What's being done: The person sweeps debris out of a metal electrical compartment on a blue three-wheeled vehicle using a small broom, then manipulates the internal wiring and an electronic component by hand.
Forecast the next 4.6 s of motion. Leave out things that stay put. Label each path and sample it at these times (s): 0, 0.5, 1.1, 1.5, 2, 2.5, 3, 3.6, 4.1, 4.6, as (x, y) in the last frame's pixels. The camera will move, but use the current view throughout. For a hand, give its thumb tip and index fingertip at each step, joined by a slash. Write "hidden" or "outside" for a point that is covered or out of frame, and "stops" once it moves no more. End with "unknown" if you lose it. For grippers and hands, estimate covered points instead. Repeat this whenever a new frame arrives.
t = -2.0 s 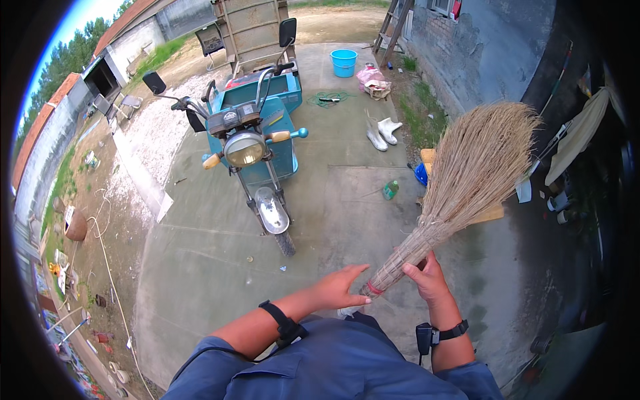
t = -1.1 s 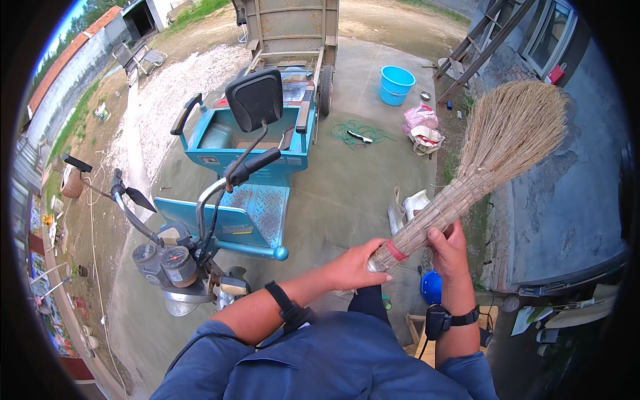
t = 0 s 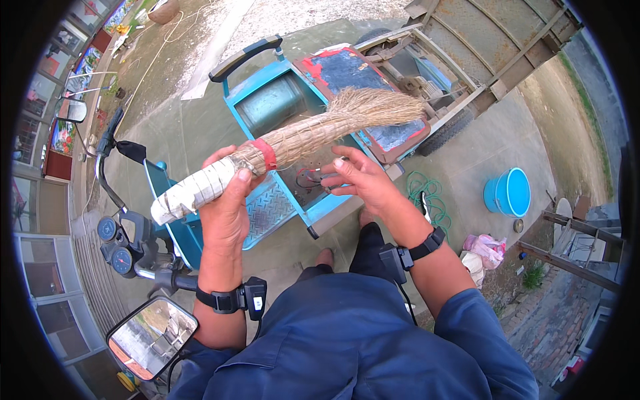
small straw broom: (300, 138) (270, 135) (278, 133) (278, 147) (275, 149) (282, 150) (289, 143) (276, 137) (270, 133) (271, 135)
left hand: (246, 174)/(232, 149) (269, 155)/(260, 135) (286, 139)/(281, 128) (282, 152)/(277, 140) (282, 152)/(273, 143) (285, 152)/(277, 145) (290, 148)/(283, 138) (281, 146)/(275, 133) (273, 153)/(269, 135) (280, 164)/(281, 148)
right hand: (341, 161)/(336, 154) (359, 184)/(358, 170) (361, 183)/(361, 172) stops

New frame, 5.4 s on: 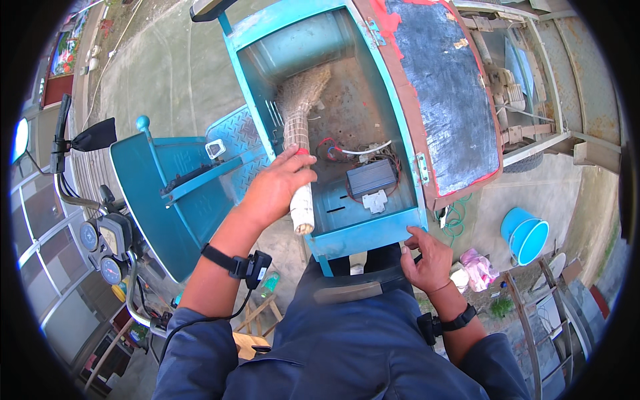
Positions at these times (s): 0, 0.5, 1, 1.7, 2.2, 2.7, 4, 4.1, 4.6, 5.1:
small straw broom: (296, 132) (309, 134) (324, 141) (326, 132) (341, 143) (321, 131) (309, 145) (295, 134) (267, 105) (259, 98)
left hand: (305, 189)/(315, 178) (319, 190)/(330, 173) (329, 199)/(341, 181) (328, 188)/(340, 173) (323, 195)/(332, 178) (313, 176)/(292, 155) (293, 157)/(278, 142) (276, 145)/(261, 132) (253, 108)/(244, 104) (246, 96)/(245, 92)
right hand: (408, 248)/(411, 228) (407, 247)/(408, 227) (409, 249)/(411, 229) (404, 249)/(409, 227) (405, 251)/(410, 231) (408, 254)/(410, 230) (409, 251)/(411, 231) (407, 251)/(411, 232) (365, 172)/(370, 156) (360, 155)/(364, 149)

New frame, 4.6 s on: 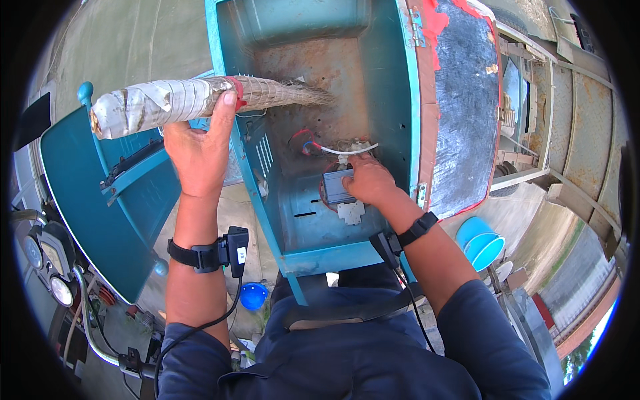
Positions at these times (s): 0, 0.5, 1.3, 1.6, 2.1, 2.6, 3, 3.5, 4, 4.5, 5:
small straw broom: (250, 93) (240, 82) (242, 81) (245, 85) (247, 87) (251, 85) (251, 83) (246, 82) (228, 74) stops
bundle of wires with connectors: (336, 150) (336, 150) (336, 150) (336, 150) (336, 150) (336, 150) (336, 150) (341, 154) (344, 161) (350, 159) (351, 161)
left hand: (229, 97)/(215, 87) (222, 79)/(219, 66) (214, 91)/(219, 59) (217, 80)/(216, 63) (223, 74)/(223, 64) (220, 80)/(215, 62) (213, 82)/(209, 62) (221, 87)/(219, 63) (220, 84)/(218, 65) (212, 88)/(206, 72) (217, 86)/(213, 68)
right hand: (347, 179)/(354, 161) (337, 151)/(342, 144) (346, 146)/(348, 142) (358, 200)/(359, 198) (370, 221)/(364, 216) (369, 224)/(360, 214) (361, 226)/(359, 215) (356, 140)/(366, 133) (346, 149)/(359, 147) (352, 138)/(356, 144) (340, 156)/(345, 157)

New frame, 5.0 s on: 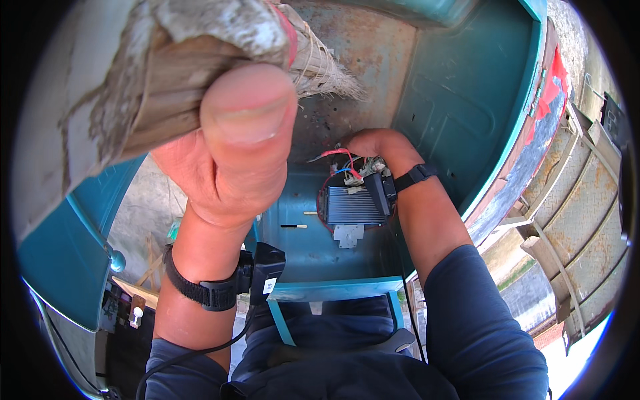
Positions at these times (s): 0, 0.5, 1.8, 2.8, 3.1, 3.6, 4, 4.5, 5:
small straw broom: (275, 42) (273, 37) hidden (278, 39) (273, 39) (253, 38) (263, 4) (373, 146) (387, 129)
bundle of wires with connectors: (358, 168) (355, 170) (339, 170) (340, 163) (355, 162) (371, 172) (377, 183) (375, 185) (386, 194)
left hand: (238, 106)/(220, 6) (229, 110)/outside unknown
right hand: (346, 158)/(350, 157) (335, 164)/(327, 149) (316, 180)/(316, 172) (317, 177)/(324, 169) (328, 154)/(330, 148) (363, 148)/(370, 148) (371, 156)/(377, 157) (362, 159)/(369, 161) (364, 166)/(368, 164)

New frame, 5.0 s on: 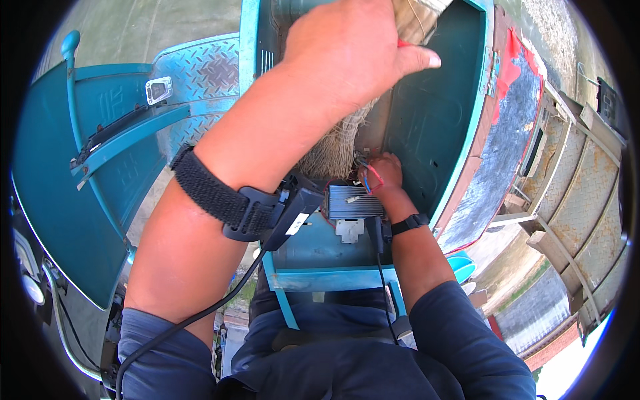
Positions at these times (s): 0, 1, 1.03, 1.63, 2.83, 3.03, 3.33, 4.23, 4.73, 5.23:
small straw broom: (355, 118) (345, 125) (346, 123) (345, 107) (350, 84) (346, 107) (353, 80) (348, 56) (344, 60) (371, 78)
bundle of wires with connectors: (368, 177) (368, 170) (368, 169) (368, 167) (367, 168) (368, 169) (368, 169) (347, 190) (338, 192) (331, 189)
left hand: (418, 57)/(366, 10) (385, 58)/(341, 37) (383, 60)/(341, 41) (370, 56)/(328, 40) (374, 31)/(334, 10) (370, 58)/(331, 42) (376, 27)/(336, 7) (370, 19)/outside (351, 23)/(322, 13) (385, 44)/(357, 23)
right hand: (361, 170)/(366, 169) (370, 153)/(374, 154) (371, 151)/(374, 152) (374, 143)/(376, 147) (374, 145)/(375, 148) (374, 146)/(374, 148) (375, 146)/(375, 149) (343, 175)/(346, 169) (337, 176)/(339, 174) (334, 176)/(334, 174)

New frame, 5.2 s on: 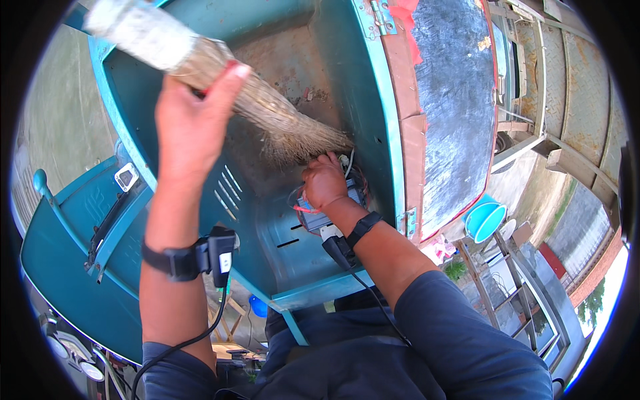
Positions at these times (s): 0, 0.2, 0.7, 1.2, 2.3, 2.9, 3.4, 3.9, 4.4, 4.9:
small straw broom: (250, 98) (238, 81) (229, 83) (264, 96) (204, 76) (137, 154) (130, 168) stops
bundle of wires with connectors: (310, 198) (310, 199) (313, 199) (330, 174) (340, 170) (335, 165) (342, 155) (331, 159) (318, 178) (319, 179)
left hand: (237, 62)/(213, 55) (221, 54)/(196, 51) (212, 48)/(186, 46) (259, 70)/(232, 52) (173, 48)/(151, 51) (147, 155)/(128, 143) (151, 171)/(122, 143) (148, 173)/(121, 136) (141, 182)/(115, 139) (136, 184)/(119, 135)
right hand: (307, 184)/(307, 182) (308, 184)/(308, 182) (309, 185)/(310, 183) (296, 196)/(296, 194) (301, 187)/(302, 183) (326, 148)/(333, 146) (333, 134)/(338, 126) (313, 161)/(320, 151) (312, 159)/(325, 161) (310, 165)/(324, 165)

